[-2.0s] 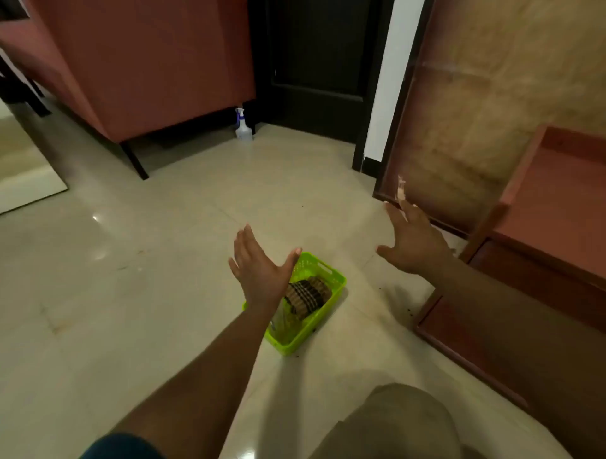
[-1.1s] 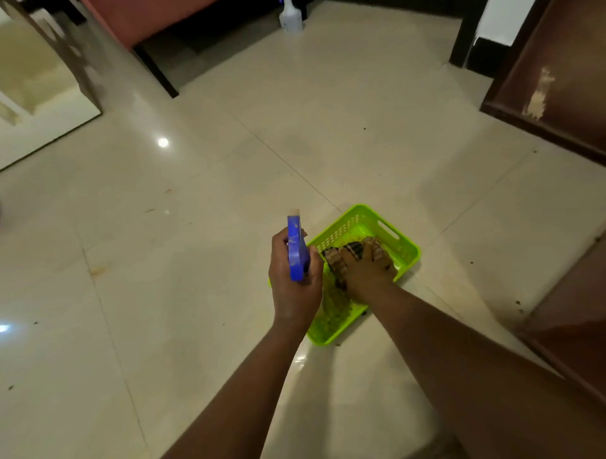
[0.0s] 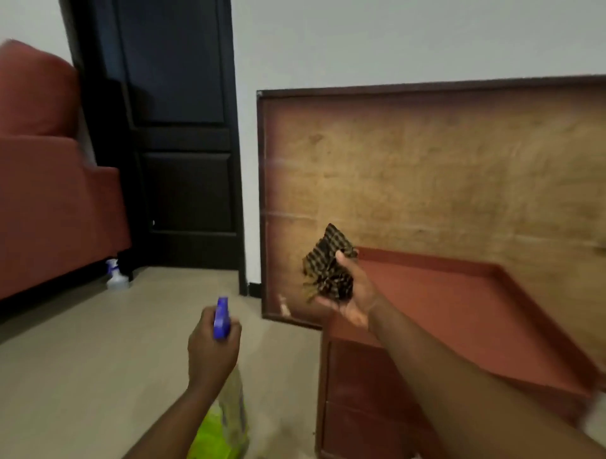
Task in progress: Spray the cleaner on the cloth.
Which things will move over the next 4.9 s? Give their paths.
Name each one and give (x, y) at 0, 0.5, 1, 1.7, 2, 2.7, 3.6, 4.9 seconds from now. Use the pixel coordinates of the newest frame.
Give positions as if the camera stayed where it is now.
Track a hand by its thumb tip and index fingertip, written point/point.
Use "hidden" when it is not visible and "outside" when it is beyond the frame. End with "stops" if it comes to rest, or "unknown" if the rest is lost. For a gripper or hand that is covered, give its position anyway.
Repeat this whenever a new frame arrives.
clear spray bottle with blue trigger head: (228, 383) (361, 252) (454, 280) (454, 310) (464, 307) (457, 303) (451, 308) (103, 411)
black and tan checked cloth: (329, 265) (480, 169) (530, 185) (530, 199) (540, 202) (540, 204) (537, 207) (180, 287)
left hand: (234, 323)/(228, 320) (382, 173)/(374, 174) (485, 191)/(473, 211) (501, 214)/(477, 236) (507, 216)/(489, 239) (484, 224)/(471, 237) (511, 211)/(482, 236) (129, 326)/(105, 326)
right hand: (334, 256)/(319, 262) (490, 160)/(461, 168) (560, 161)/(499, 174) (554, 178)/(498, 187) (562, 181)/(506, 190) (569, 182)/(511, 191) (563, 183)/(508, 193) (199, 268)/(189, 274)

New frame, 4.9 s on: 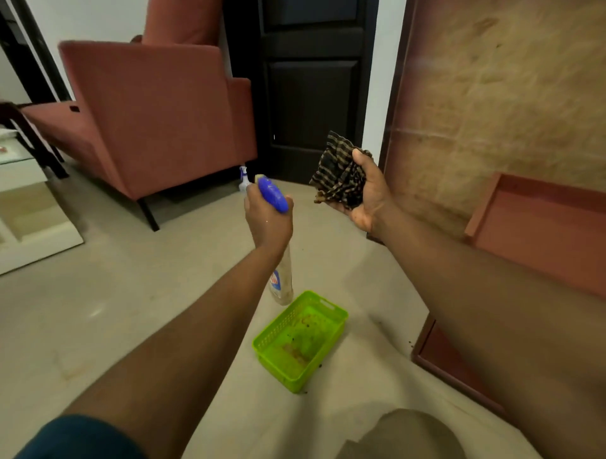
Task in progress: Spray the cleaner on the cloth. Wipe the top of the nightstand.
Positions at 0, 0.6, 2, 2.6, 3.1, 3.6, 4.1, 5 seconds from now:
clear spray bottle with blue trigger head: (279, 257) (282, 344) hidden hidden hidden hidden hidden hidden
black and tan checked cloth: (339, 172) (355, 219) outside outside outside outside outside outside
left hand: (287, 205)/(269, 201) (300, 317)/(268, 308) (539, 182)/(517, 153) (502, 220)/(484, 197) (499, 221)/(488, 198) (502, 220)/(493, 191) (499, 220)/(491, 188) (493, 220)/(491, 189)
right hand: (350, 161)/(336, 169) (368, 204)/(350, 210) outside outside outside outside outside outside

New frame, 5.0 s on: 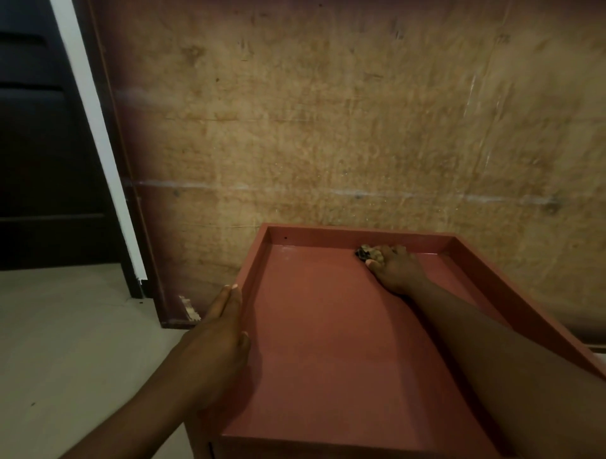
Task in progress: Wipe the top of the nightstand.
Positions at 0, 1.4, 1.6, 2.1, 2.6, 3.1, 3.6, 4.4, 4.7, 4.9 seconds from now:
black and tan checked cloth: (371, 254) (344, 400) (340, 393) (325, 285) (322, 246) (277, 247) (266, 283) (246, 394) (369, 389) (488, 389)
left hand: (247, 322)/(235, 271) (243, 327)/(231, 286) (244, 328)/(232, 283) (248, 332)/(236, 276) (248, 328)/(233, 273) (248, 315)/(235, 270) (245, 302)/(242, 279) (234, 318)/(234, 309) (236, 321)/(233, 301) (237, 324)/(237, 320)
right hand: (369, 261)/(378, 251) (337, 422)/(347, 373) (332, 414)/(347, 364) (322, 295)/(336, 278) (319, 253)/(332, 245) (270, 252)/(281, 243) (258, 294)/(260, 274) (237, 421)/(253, 379) (369, 411)/(365, 365) (491, 404)/(481, 363)

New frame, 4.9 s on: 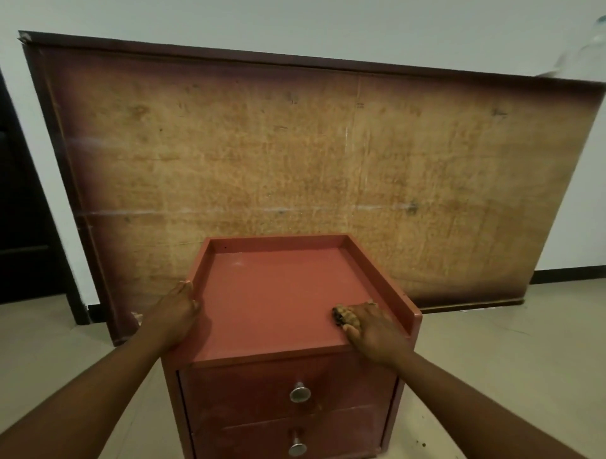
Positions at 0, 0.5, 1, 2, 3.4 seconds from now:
black and tan checked cloth: (347, 317) (352, 301) (334, 265) (237, 250) (192, 337)
left hand: (191, 301)/(191, 302) (189, 300)/(188, 292) (191, 298)/(189, 280) (190, 294)/(186, 270) (177, 353)/(181, 324)
right hand: (346, 323)/(346, 305) (351, 305)/(358, 291) (335, 268)/(340, 259) (240, 250)/(244, 252) (195, 340)/(191, 333)

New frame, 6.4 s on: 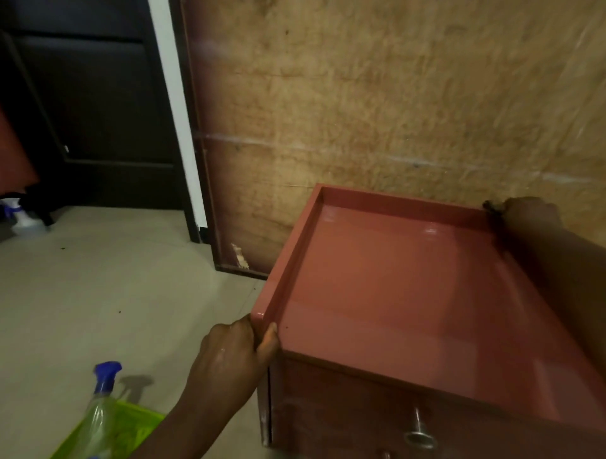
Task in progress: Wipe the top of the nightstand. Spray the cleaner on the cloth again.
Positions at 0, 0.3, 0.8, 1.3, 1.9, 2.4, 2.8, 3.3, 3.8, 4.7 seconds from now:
clear spray bottle with blue trigger head: (97, 426) (97, 426) (97, 426) (97, 426) (97, 426) (97, 426) (97, 426) outside (71, 458) outside
black and tan checked cloth: (495, 210) (529, 211) (597, 282) outside (422, 323) (433, 217) (101, 172) (131, 304) (178, 295) outside
left hand: (275, 325)/(248, 357) (273, 323)/(249, 355) (273, 319)/(259, 354) (273, 319)/(261, 350) (275, 320)/(261, 334) (233, 271)/(201, 253) outside (96, 413)/(57, 424) (113, 426)/(83, 408) (41, 57)/(25, 54)
right hand: (502, 225)/(512, 223) (513, 236)/(523, 223) outside (599, 381)/(603, 370) (426, 340)/(420, 319) (448, 233)/(448, 222) (117, 180)/(119, 176) (147, 309)/(144, 298) (189, 300)/(184, 285) (323, 11)/outside

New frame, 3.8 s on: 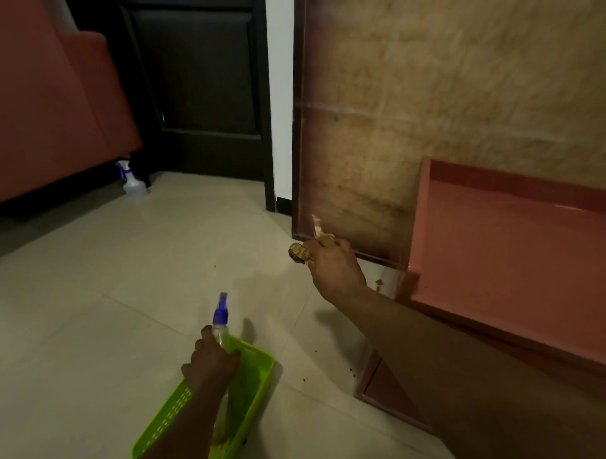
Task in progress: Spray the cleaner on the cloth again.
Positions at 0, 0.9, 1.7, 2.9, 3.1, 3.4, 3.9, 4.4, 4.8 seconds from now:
clear spray bottle with blue trigger head: (219, 371) (290, 138) outside outside outside outside outside (265, 245) outside
black and tan checked cloth: (303, 251) outside outside outside outside outside outside (403, 36) (175, 59)
left hand: (237, 354)/(213, 336) (330, 20)/(322, 17) outside unknown
right hand: (314, 256)/(306, 243) outside unknown

